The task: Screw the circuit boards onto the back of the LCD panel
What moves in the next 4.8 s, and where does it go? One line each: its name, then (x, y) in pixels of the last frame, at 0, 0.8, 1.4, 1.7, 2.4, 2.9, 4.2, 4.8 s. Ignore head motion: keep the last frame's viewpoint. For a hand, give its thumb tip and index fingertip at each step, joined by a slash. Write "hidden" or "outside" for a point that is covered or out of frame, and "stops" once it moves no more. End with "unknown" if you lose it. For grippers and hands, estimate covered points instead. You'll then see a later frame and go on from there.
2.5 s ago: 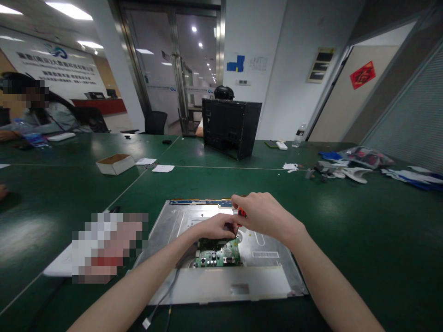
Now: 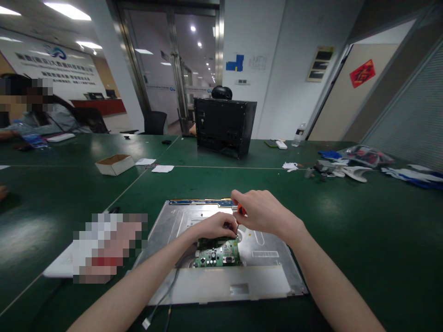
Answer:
orange and black screwdriver: (241, 212) (239, 214) (239, 212) (240, 213) (241, 210) (241, 210) (275, 223) (282, 253)
left hand: (238, 238)/(236, 236) (237, 239)/(237, 235) (238, 239)/(237, 237) (237, 239)/(237, 237) (236, 238)/(237, 237) (237, 238)/(237, 236) (205, 218)/(206, 215) (201, 219)/(205, 221)
right hand: (237, 212)/(238, 206) (239, 217)/(235, 207) (237, 214)/(237, 207) (236, 215)/(236, 208) (237, 213)/(239, 208) (236, 211)/(239, 206) (276, 223)/(270, 221) (286, 257)/(278, 250)

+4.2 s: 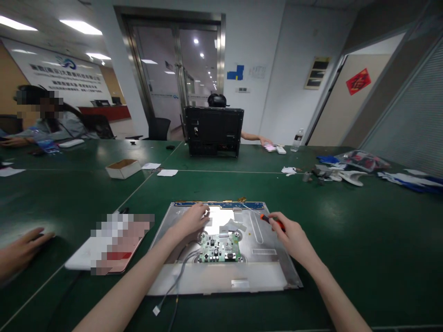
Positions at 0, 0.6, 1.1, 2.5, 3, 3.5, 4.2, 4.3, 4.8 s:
orange and black screwdriver: (271, 221) (278, 248) (277, 251) (258, 228) (256, 236) (254, 240) stops
left hand: (208, 217)/(209, 215) (205, 219)/(208, 220) (241, 255)/(246, 257) (239, 260)/(242, 261) (238, 259)/(242, 261) (239, 259)/(244, 258) stops
right hand: (272, 221)/(268, 220) (281, 251)/(275, 246) (280, 254)/(274, 249) (260, 214)/(260, 219) (253, 232)/(254, 233) (250, 239)/(251, 239) (250, 240)/(250, 239) (250, 240)/(251, 239) (246, 237)/(248, 228)

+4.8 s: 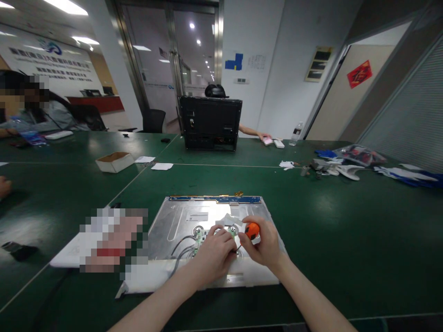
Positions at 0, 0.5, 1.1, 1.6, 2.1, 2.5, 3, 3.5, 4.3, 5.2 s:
right hand: (241, 234)/(244, 224) (246, 234)/(243, 214) (245, 236)/(240, 217) (244, 237)/(241, 217) (238, 237)/(238, 221) (244, 238)/(240, 219) (244, 240)/(239, 219) (239, 237)/(240, 224) (241, 240)/(240, 225) (243, 243)/(240, 229)

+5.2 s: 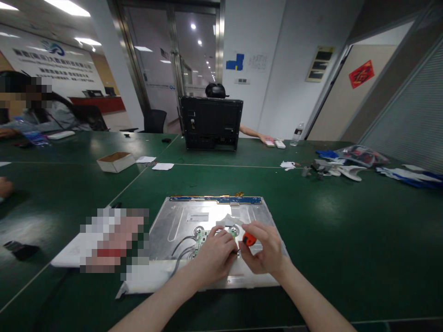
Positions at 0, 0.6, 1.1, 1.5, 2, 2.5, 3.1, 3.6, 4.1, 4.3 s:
right hand: (244, 245)/(241, 230) (245, 247)/(240, 226) (244, 245)/(240, 227) (243, 242)/(239, 226) (241, 237)/(239, 215) (242, 238)/(241, 221) stops

